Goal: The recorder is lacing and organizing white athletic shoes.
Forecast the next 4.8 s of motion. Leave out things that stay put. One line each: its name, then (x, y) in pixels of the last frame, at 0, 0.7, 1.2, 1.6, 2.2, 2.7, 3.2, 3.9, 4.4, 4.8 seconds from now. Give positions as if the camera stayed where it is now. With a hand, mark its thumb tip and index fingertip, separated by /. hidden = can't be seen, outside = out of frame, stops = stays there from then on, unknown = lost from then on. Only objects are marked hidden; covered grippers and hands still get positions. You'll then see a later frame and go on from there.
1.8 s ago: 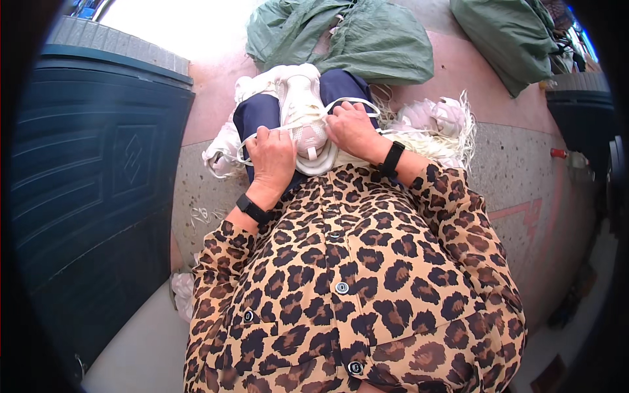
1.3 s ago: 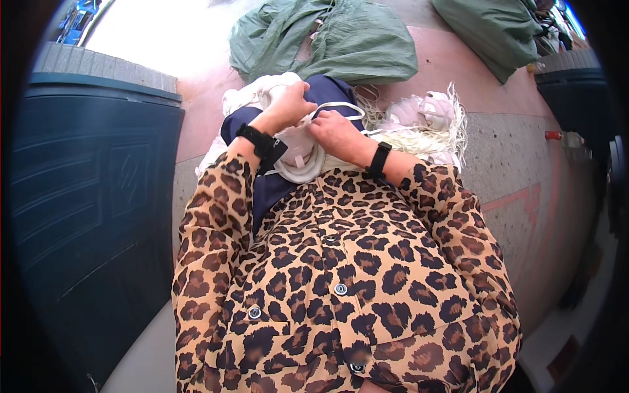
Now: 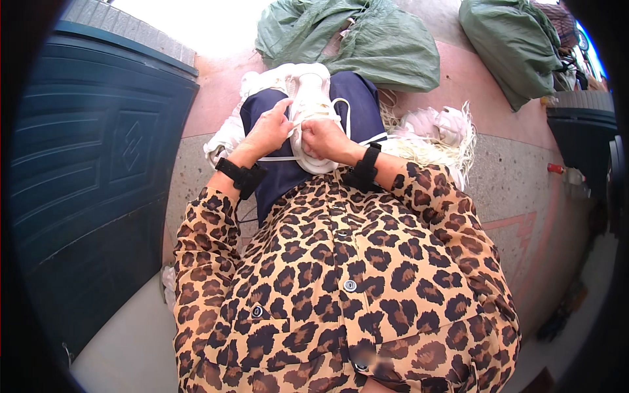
bundle of laced white shoe uppers: (305, 110) (307, 112) (301, 106) (309, 112) (309, 112) (307, 113) (310, 112) (309, 113) (311, 113) (320, 127)
flat white shoelace: (316, 116) (339, 117) (308, 93) (316, 115) (311, 119) stops
left hand: (289, 124)/(289, 103) (295, 118)/(293, 102) (354, 144)/(360, 133) (180, 103)/(192, 102) (281, 143)/(283, 143) (285, 140)/(284, 143) (296, 146)/(287, 148) (299, 149)/(299, 144) (300, 147)/(298, 146) (312, 112)/(305, 114)
right hand: (306, 135)/(301, 140) (449, 104)/(463, 128) (354, 66)/(330, 61) (403, 71)/(404, 86) (346, 127)/(346, 131) (351, 136)/(349, 136) (344, 131)/(342, 126) (337, 136)/(344, 133) (341, 138)/(337, 131) (328, 122)/(330, 119)

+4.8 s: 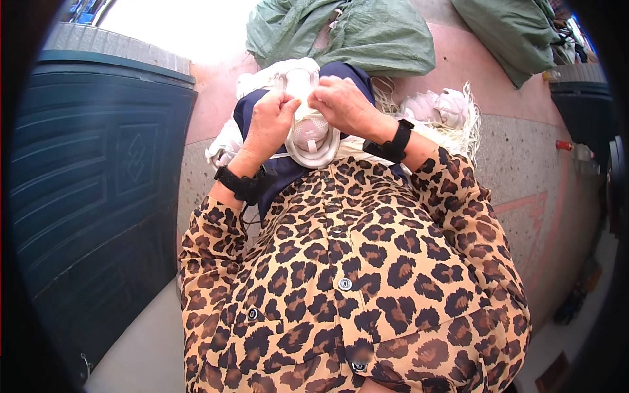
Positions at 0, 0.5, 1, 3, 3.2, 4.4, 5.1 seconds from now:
bundle of laced white shoe uppers: (303, 112) (303, 112) (294, 108) (193, 362) (236, 352) hidden hidden
green woven sack: (344, 35) (344, 35) (344, 35) (344, 35) (344, 35) (344, 35) outside
left hand: (298, 103)/(292, 106) (291, 94)/(292, 98) (242, 93)/(246, 98) (188, 354)/(194, 357) (243, 316)/(241, 322) (253, 64)/(256, 63) (252, 64)/(253, 64)
right hand: (315, 110)/(318, 107) (305, 95)/(309, 96) (330, 94)/(335, 91) outside outside (325, 28)/(323, 28) (367, 26)/(372, 26)

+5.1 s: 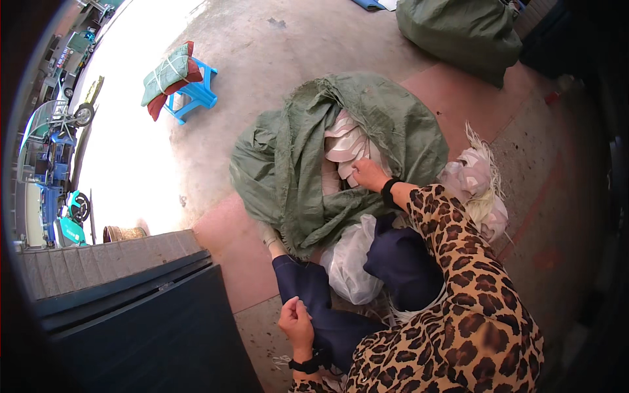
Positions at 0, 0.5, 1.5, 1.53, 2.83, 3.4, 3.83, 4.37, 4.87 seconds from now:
green woven sack: (329, 157) (304, 198) stops
bundle of unlaced pink-white shoe uppers: (346, 147) (344, 147) outside outside outside outside (369, 388) (233, 325) (212, 347)
left hand: (300, 302)/(298, 299) (299, 303)/(298, 299) (280, 314)/(272, 302) (273, 319)/(263, 305) (301, 290)/(283, 281) (324, 300)/(309, 282) (309, 314)/(286, 296) (175, 368)/(174, 355) (180, 386)/(172, 380)
right hand: (359, 173)/(362, 169) (347, 165)/(351, 167) (436, 358)/(402, 356) (425, 365)/(394, 361) (366, 385)/(373, 370) outside/(379, 378) (332, 292)/(332, 291) (524, 91)/(530, 100) (456, 140)/(438, 117)

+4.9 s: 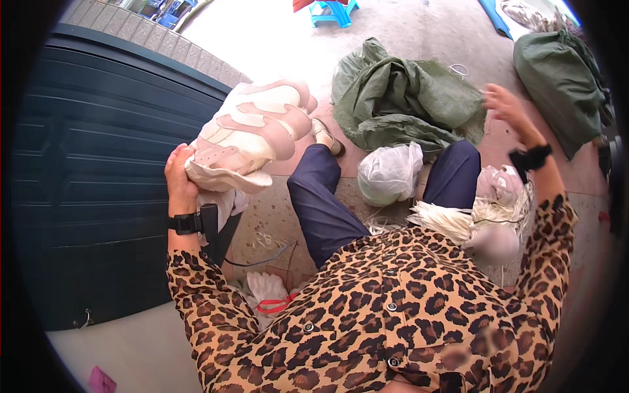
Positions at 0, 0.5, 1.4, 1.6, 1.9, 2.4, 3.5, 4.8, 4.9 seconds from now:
bundle of unlaced pink-white shoe uppers: (246, 138) (301, 150) (312, 127) (303, 111) (373, 116) (399, 154) (386, 177) (400, 168) (400, 167)
single pink-white shoe upper: hidden hidden hidden hidden hidden hidden (341, 159) (379, 134) (379, 134)
left hand: (187, 148)/(184, 143) (186, 135)/(184, 125) (192, 128)/(193, 124) (177, 151)/(202, 132) (278, 150)/(302, 141) (301, 177)/(291, 164) (360, 187)/(360, 173) (392, 186)/(387, 180) (396, 181)/(392, 176)
right hand: (495, 100)/(490, 87) (386, 128)/(385, 124) (363, 124)/(348, 122) (405, 70)/(390, 65) (446, 52)/(437, 44) (394, 114)/(401, 103) (406, 193)/(400, 179) (429, 180)/(424, 171) (421, 185)/(415, 175)

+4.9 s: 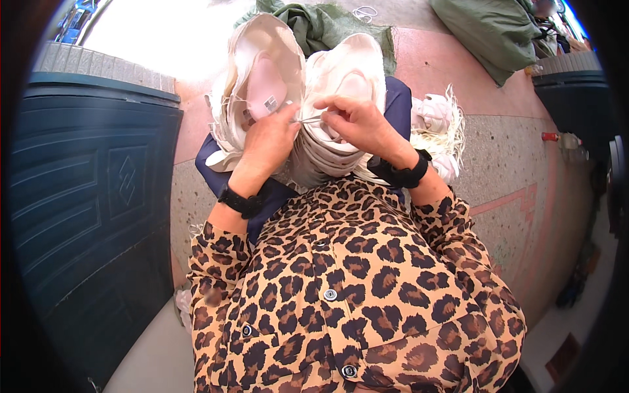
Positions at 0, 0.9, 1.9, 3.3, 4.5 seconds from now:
bundle of unlaced pink-white shoe uppers: (300, 106) (303, 102) (296, 100) (304, 87) (304, 87)
white binding strap: (311, 119) (290, 109) (345, 85) (304, 143) (268, 131)
single pink-white shoe upper: (265, 74) (265, 74) (271, 60) (277, 64) (277, 64)
left hand: (301, 124)/(295, 120) (241, 60)/(269, 74) (302, 116)/(297, 108) (293, 157)/(302, 146) (267, 145)/(215, 102)
right hand: (329, 119)/(319, 110) (325, 108)/(323, 112) (379, 62)/(351, 65) (305, 147)/(302, 150) (299, 124)/(285, 125)

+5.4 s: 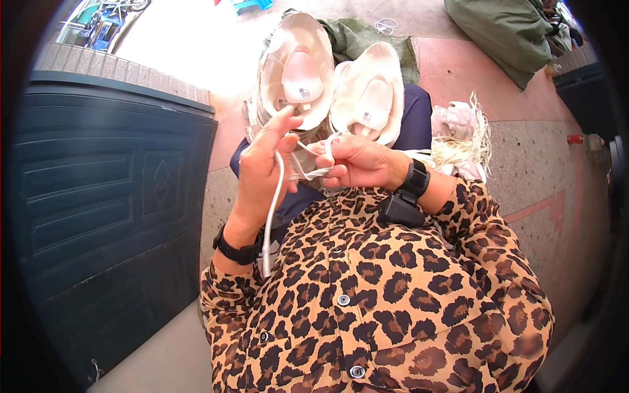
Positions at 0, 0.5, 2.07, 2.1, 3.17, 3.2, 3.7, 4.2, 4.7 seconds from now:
bundle of unlaced pink-white shoe uppers: (329, 93) (329, 93) (329, 93) (329, 93) (329, 93) (329, 93) (329, 93) (299, 113) (281, 126)
white binding strap: (300, 165) (324, 164) (314, 165) (315, 164) (292, 162) (293, 162) (307, 157) (301, 166) hidden
single pink-white shoe upper: (298, 73) (298, 73) (298, 73) (298, 73) (298, 73) (298, 73) (298, 73) (296, 79) (344, 69)
left hand: (292, 136)/(294, 115) (321, 130)/(323, 160) (308, 167)/(311, 172) (307, 165)/(313, 171) (271, 149)/(279, 164) (271, 149)/(279, 162) (290, 174)/(265, 130) (354, 207)/(364, 188) (277, 151)/(273, 124)
right hand: (322, 149)/(316, 155) (317, 170)/(322, 179) (319, 154)/(313, 153) (319, 153)/(314, 154) (328, 170)/(318, 144) (323, 174)/(313, 147) (345, 123)/(339, 110) (303, 90)/(319, 105) (357, 94)/(354, 99)

